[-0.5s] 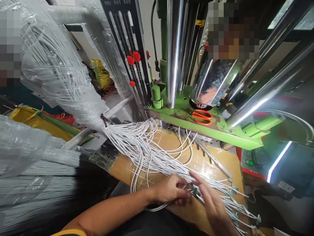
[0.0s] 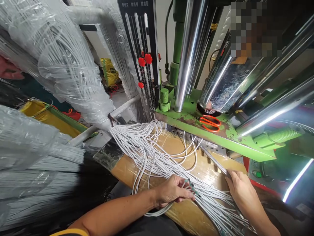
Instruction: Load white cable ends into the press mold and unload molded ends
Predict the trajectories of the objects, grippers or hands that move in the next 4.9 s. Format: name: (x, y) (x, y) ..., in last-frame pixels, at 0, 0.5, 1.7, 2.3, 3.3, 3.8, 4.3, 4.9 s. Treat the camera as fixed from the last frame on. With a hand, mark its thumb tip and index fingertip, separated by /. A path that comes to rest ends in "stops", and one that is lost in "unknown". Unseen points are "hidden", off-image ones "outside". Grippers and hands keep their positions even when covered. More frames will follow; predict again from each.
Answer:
notched metal fixture bar: (217, 163) (206, 178) (205, 177) (210, 181) stops
white cables with green connector ends: (169, 202) (182, 200) (184, 199) (180, 196) (178, 192) (179, 190) (178, 190) (178, 187)
left hand: (197, 197)/(191, 196) (194, 202)/(205, 203) (199, 204)/(202, 200) (201, 182)/(202, 183) (200, 175)/(201, 180) (200, 175)/(206, 177) (199, 169)/(203, 164) (200, 166)/(204, 167)
right hand: (227, 177)/(225, 174) (204, 194)/(205, 179) (203, 194)/(205, 180) (206, 198)/(211, 185) stops

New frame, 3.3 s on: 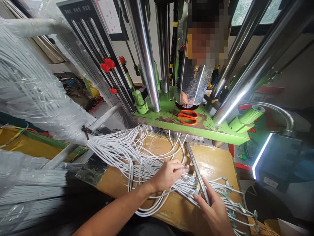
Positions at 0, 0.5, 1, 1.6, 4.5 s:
white cables with green connector ends: (166, 193) (168, 188) (166, 190) (165, 184) (167, 177)
white cables with molded ends: (177, 143) (177, 143) (177, 143) (177, 143) (177, 129)
left hand: (186, 171)/(188, 175) (187, 170)/(193, 171) (184, 165)/(189, 159) (186, 161)/(190, 161) (174, 137)/(173, 126)
right hand: (196, 191)/(201, 177) (196, 191)/(200, 177) (195, 191)/(200, 177) (196, 191)/(200, 177) (206, 153)/(206, 153)

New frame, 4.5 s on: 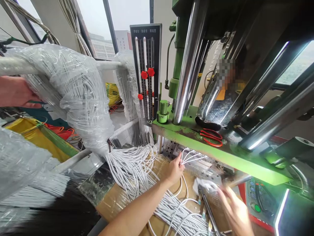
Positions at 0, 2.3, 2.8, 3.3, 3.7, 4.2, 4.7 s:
white cables with molded ends: (187, 158) (188, 189) (165, 184) (192, 212) (193, 199) (190, 202) (188, 207)
left hand: (183, 166)/(183, 153) (187, 185)/(185, 191) (158, 191)/(160, 203) (185, 215)/(191, 225) (187, 202)/(191, 211) (186, 207)/(190, 215) (185, 211)/(189, 223)

